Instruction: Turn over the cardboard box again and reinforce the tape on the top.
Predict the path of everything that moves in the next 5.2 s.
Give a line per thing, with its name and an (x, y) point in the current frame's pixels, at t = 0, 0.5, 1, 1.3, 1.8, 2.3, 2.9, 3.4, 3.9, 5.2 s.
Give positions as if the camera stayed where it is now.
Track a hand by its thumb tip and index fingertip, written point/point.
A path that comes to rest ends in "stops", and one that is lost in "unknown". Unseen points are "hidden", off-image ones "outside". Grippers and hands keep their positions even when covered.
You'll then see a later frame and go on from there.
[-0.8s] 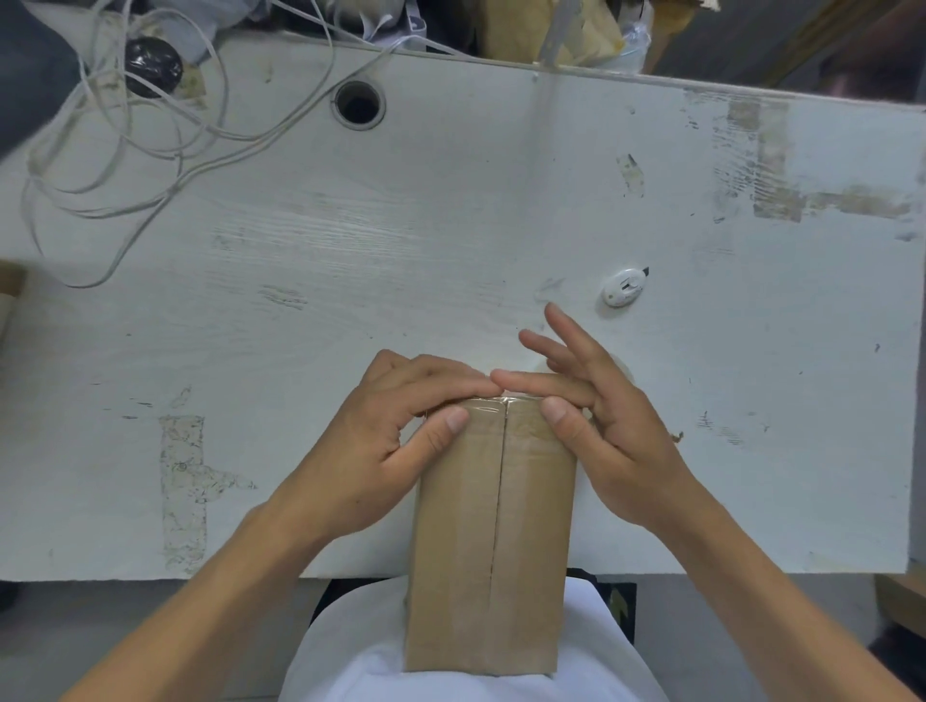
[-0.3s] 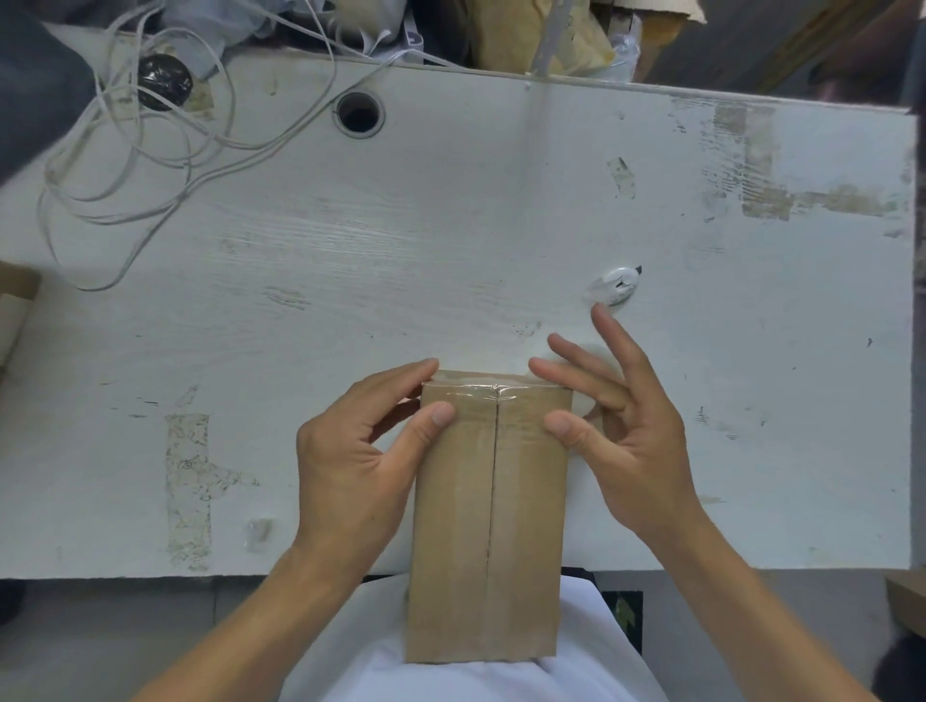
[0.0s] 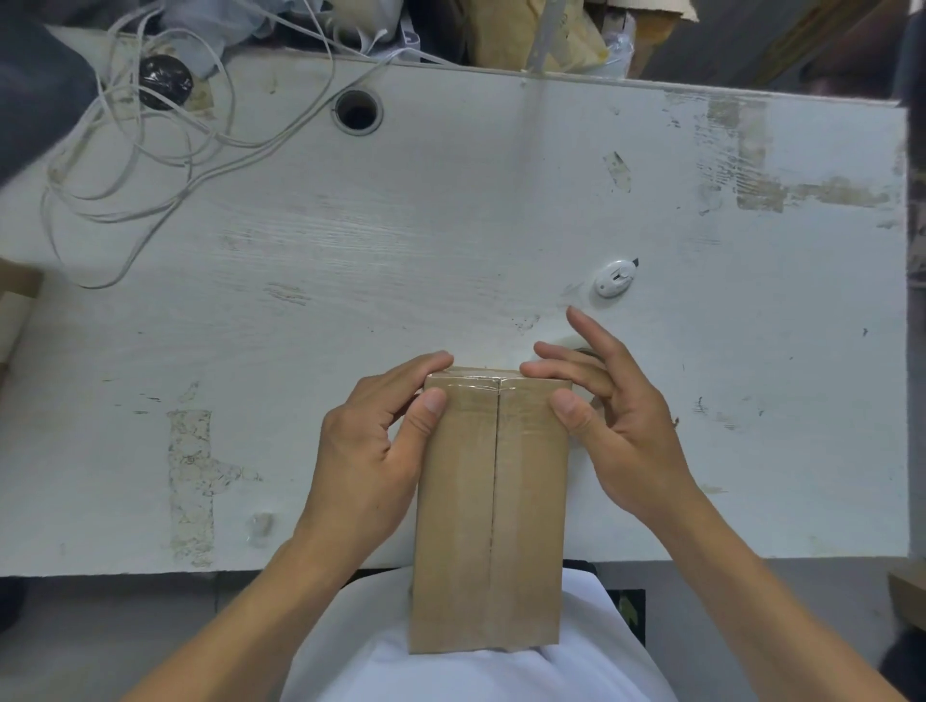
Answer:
brown cardboard box: (492, 510) (490, 518) (468, 500) (483, 371) (460, 349) (464, 348) (407, 327) (422, 353) (432, 354) (441, 377)
left hand: (437, 388)/(451, 350) (437, 389)/(442, 353) (474, 478)/(421, 351) (472, 370)/(427, 243) (358, 349)/(308, 284) (360, 338)/(322, 270) (309, 388)/(293, 286) (344, 405)/(236, 252) (376, 409)/(302, 284) (363, 389)/(321, 273)
right hand: (555, 392)/(569, 318) (547, 394)/(551, 323) (513, 397)/(524, 329) (537, 318)/(577, 225) (528, 323)/(558, 219) (529, 334)/(525, 285) (522, 331)/(530, 255) (513, 346)/(567, 246) (499, 385)/(565, 282) (517, 387)/(574, 288)

